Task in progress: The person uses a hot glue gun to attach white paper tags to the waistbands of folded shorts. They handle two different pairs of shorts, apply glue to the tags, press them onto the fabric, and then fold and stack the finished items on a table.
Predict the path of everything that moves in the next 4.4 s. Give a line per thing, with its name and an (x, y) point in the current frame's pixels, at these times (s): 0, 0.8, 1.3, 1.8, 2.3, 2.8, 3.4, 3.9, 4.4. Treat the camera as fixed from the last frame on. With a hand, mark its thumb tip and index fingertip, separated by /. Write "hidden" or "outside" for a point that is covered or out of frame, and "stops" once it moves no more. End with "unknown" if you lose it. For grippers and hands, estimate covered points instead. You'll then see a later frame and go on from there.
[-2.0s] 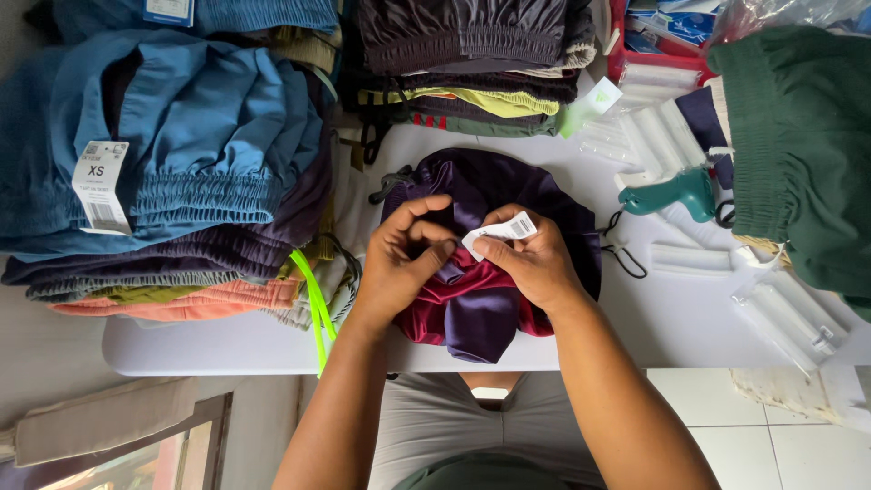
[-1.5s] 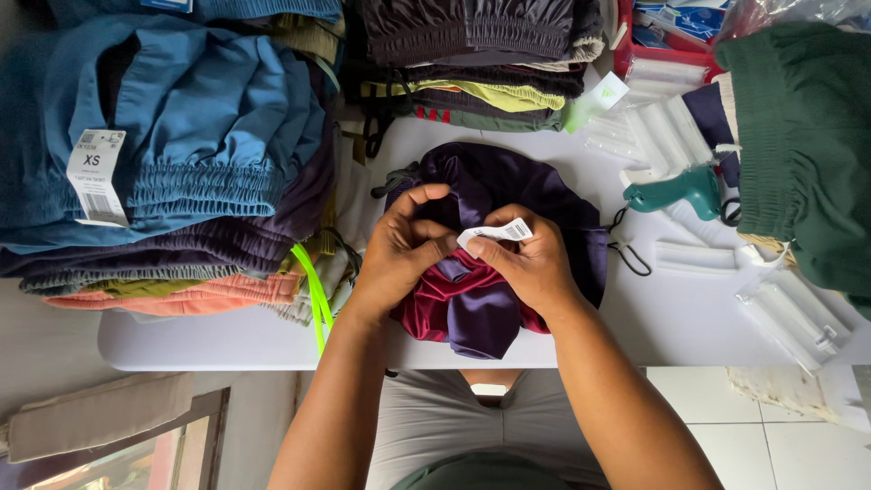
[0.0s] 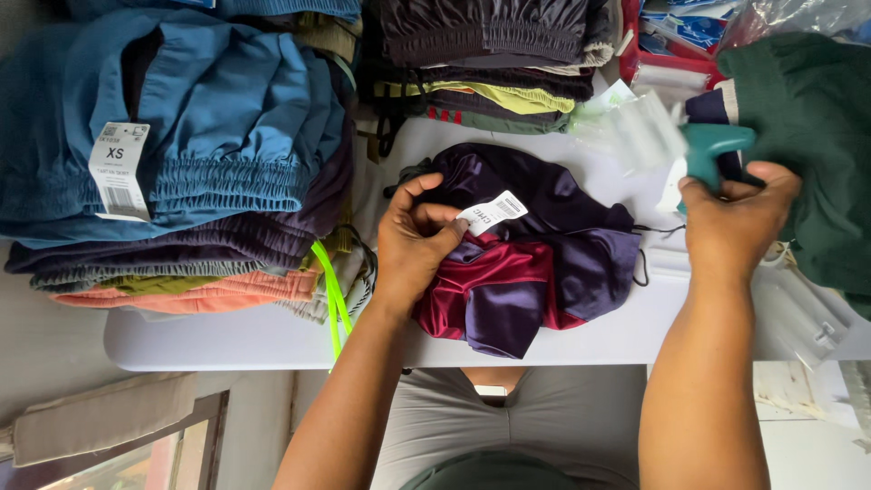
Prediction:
white paper hang tag: (491, 212) (489, 204) (489, 204) (494, 211) (506, 229) (509, 240) (518, 245) stops
teal tagging gun: (710, 152) (543, 239) (510, 270) (497, 271) (503, 273) (507, 276) (508, 282) (515, 282) (515, 282)
left hand: (467, 221)/(442, 180) (468, 218)/(443, 177) (466, 220)/(442, 179) (469, 225)/(448, 182) (475, 228)/(466, 195) (478, 230)/(455, 178) (478, 244)/(447, 177) (484, 249)/(440, 182) (484, 251)/(442, 182)
right hand: (693, 179)/(753, 169) (544, 276)/(542, 224) (526, 278)/(509, 244) (523, 283)/(507, 241) (516, 278)/(510, 240) (524, 277)/(515, 234) (510, 262)/(516, 246) (514, 260)/(516, 243) (506, 261)/(510, 246)

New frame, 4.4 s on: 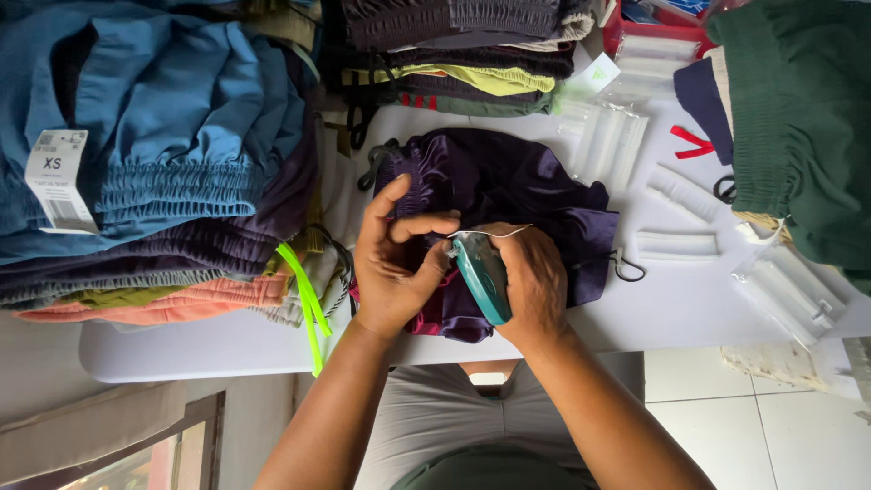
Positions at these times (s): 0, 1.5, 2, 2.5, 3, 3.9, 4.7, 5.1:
purple and crimson satin shorts: (490, 222) (486, 223) (489, 224) (488, 227) (488, 231) (489, 240) (478, 224) (528, 254)
white paper hang tag: (493, 230) (495, 220) (465, 220) (429, 187) (446, 196) (464, 243) (509, 187) hidden
teal tagging gun: (480, 278) (477, 276) (482, 282) (513, 274) (635, 167) (670, 171) (700, 184) (700, 184)
left hand: (454, 243)/(404, 174) (453, 249)/(421, 177) (435, 221)/(397, 175) (403, 203)/(366, 169) (417, 209)/(395, 175) (401, 301)/(374, 263) (376, 246)/(366, 178) (427, 229)/(331, 113)
right hand: (477, 253)/(481, 237) (460, 258)/(481, 239) (465, 259)/(478, 246) (495, 245)/(505, 247) (599, 164)/(603, 166) (665, 154)/(747, 128) (505, 260)/(523, 241) (678, 190)/(670, 194)

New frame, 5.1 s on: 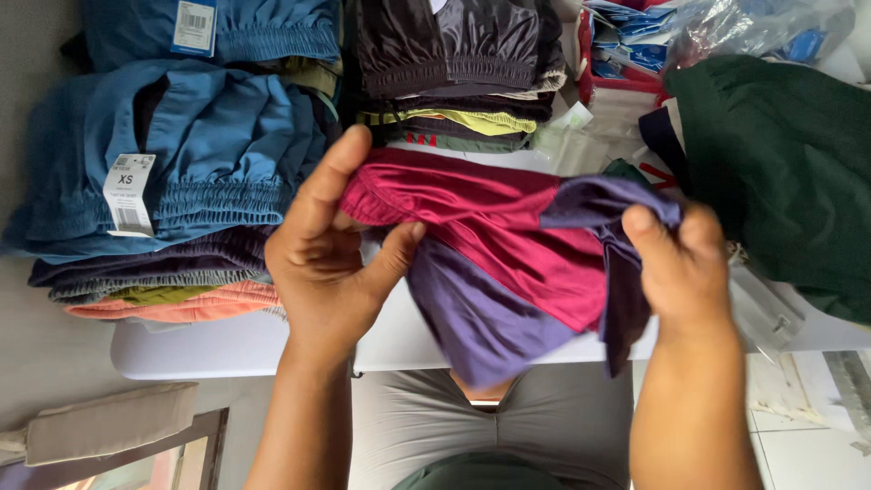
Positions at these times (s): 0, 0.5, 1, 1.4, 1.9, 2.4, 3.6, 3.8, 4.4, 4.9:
purple and crimson satin shorts: (506, 256) (490, 250) (502, 248) (511, 246) (440, 235) (427, 241) (440, 239) (449, 237) (463, 232) (511, 251)
left hand: (423, 226)/(355, 140) (408, 251)/(370, 207) (398, 253)/(366, 215) (531, 322)/(516, 259) (356, 231)/(429, 202) (377, 216)/(415, 201) (427, 188)/(443, 183) (428, 183)/(449, 178) (519, 194)/(538, 184) (518, 350)/(517, 266)
right hand: (631, 209)/(629, 215) (544, 256)/(574, 202) (608, 209)/(612, 210) (638, 168)/(640, 158) (467, 188)/(453, 124) (500, 269)/(508, 258) (524, 284)/(524, 280) (557, 288)/(559, 284) (543, 220)/(551, 208) (632, 266)/(644, 231)

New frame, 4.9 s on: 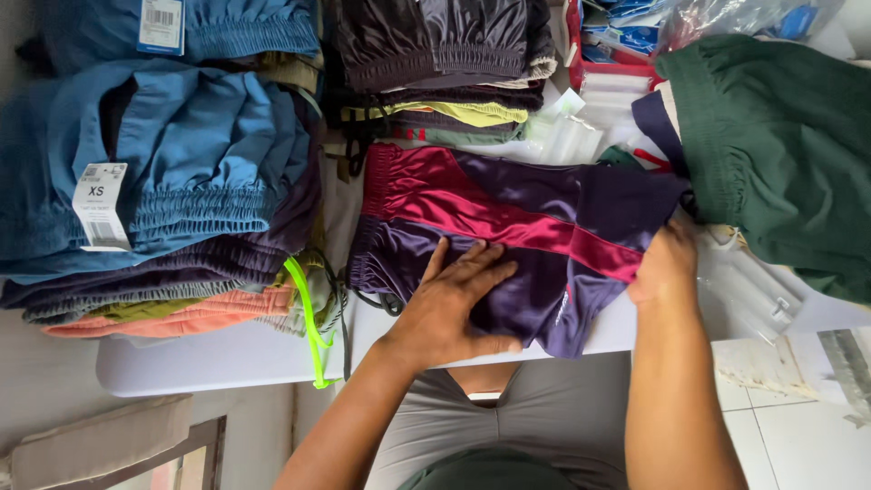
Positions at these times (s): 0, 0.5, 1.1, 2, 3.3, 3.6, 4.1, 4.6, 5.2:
purple and crimson satin shorts: (510, 245) (508, 250) (504, 248) (433, 222) (441, 239) (443, 237) (441, 236) (443, 248) (441, 264)
left hand: (522, 349)/(518, 262) (515, 326)/(528, 300) (538, 341)/(531, 289) (469, 282)/(449, 289) (498, 333)/(504, 334) (498, 327)/(508, 322) (491, 336)/(504, 325) (477, 338)/(491, 323) (448, 339)/(462, 330)
right hand: (633, 255)/(644, 219) (621, 240)/(632, 252) (603, 263)/(609, 228) (496, 190)/(516, 177) (511, 171)/(509, 165) (519, 173)/(528, 177) (518, 206)/(519, 203) (536, 168)/(536, 171) (476, 184)/(481, 175)

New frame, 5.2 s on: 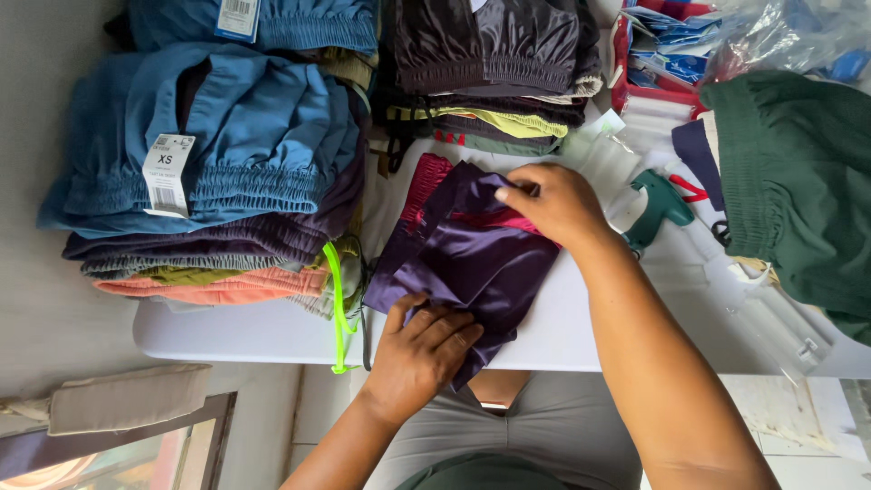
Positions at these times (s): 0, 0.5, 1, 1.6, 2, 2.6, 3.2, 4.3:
purple and crimson satin shorts: (465, 261) (454, 246) (457, 263) (460, 248) (461, 250) (465, 257) (464, 256) (468, 262)
left hand: (467, 332)/(481, 325) (437, 341)/(454, 331) (412, 284)/(395, 263) (381, 276)/(370, 252) (492, 370)/(499, 323) (469, 366)/(476, 342) (472, 372)/(475, 361) (381, 335)/(419, 293)
right hand: (506, 188)/(511, 180) (513, 121)/(511, 128) (468, 207)/(486, 194) (486, 342)/(467, 330) (556, 224)/(556, 207) (572, 189)/(564, 214) (558, 199)/(560, 210) (453, 375)/(479, 315)

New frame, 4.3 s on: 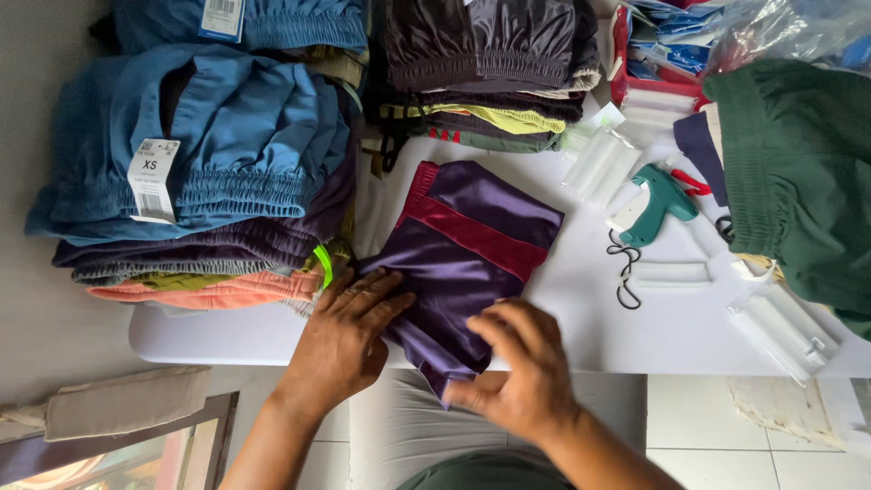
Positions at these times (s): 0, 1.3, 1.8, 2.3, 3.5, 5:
purple and crimson satin shorts: (463, 265) (469, 275) (466, 269) (467, 280) (471, 266) (456, 240)
left hand: (375, 340)/(413, 297) (468, 312)/(473, 258) (500, 341)/(456, 257) (481, 343)/(467, 272) (420, 350)/(457, 301) (414, 221)/(443, 225)
right hand: (447, 382)/(474, 319) (486, 223)/(493, 175) (453, 230)/(458, 179) (462, 228)/(463, 186) (505, 203)/(506, 171) (525, 253)/(512, 228)

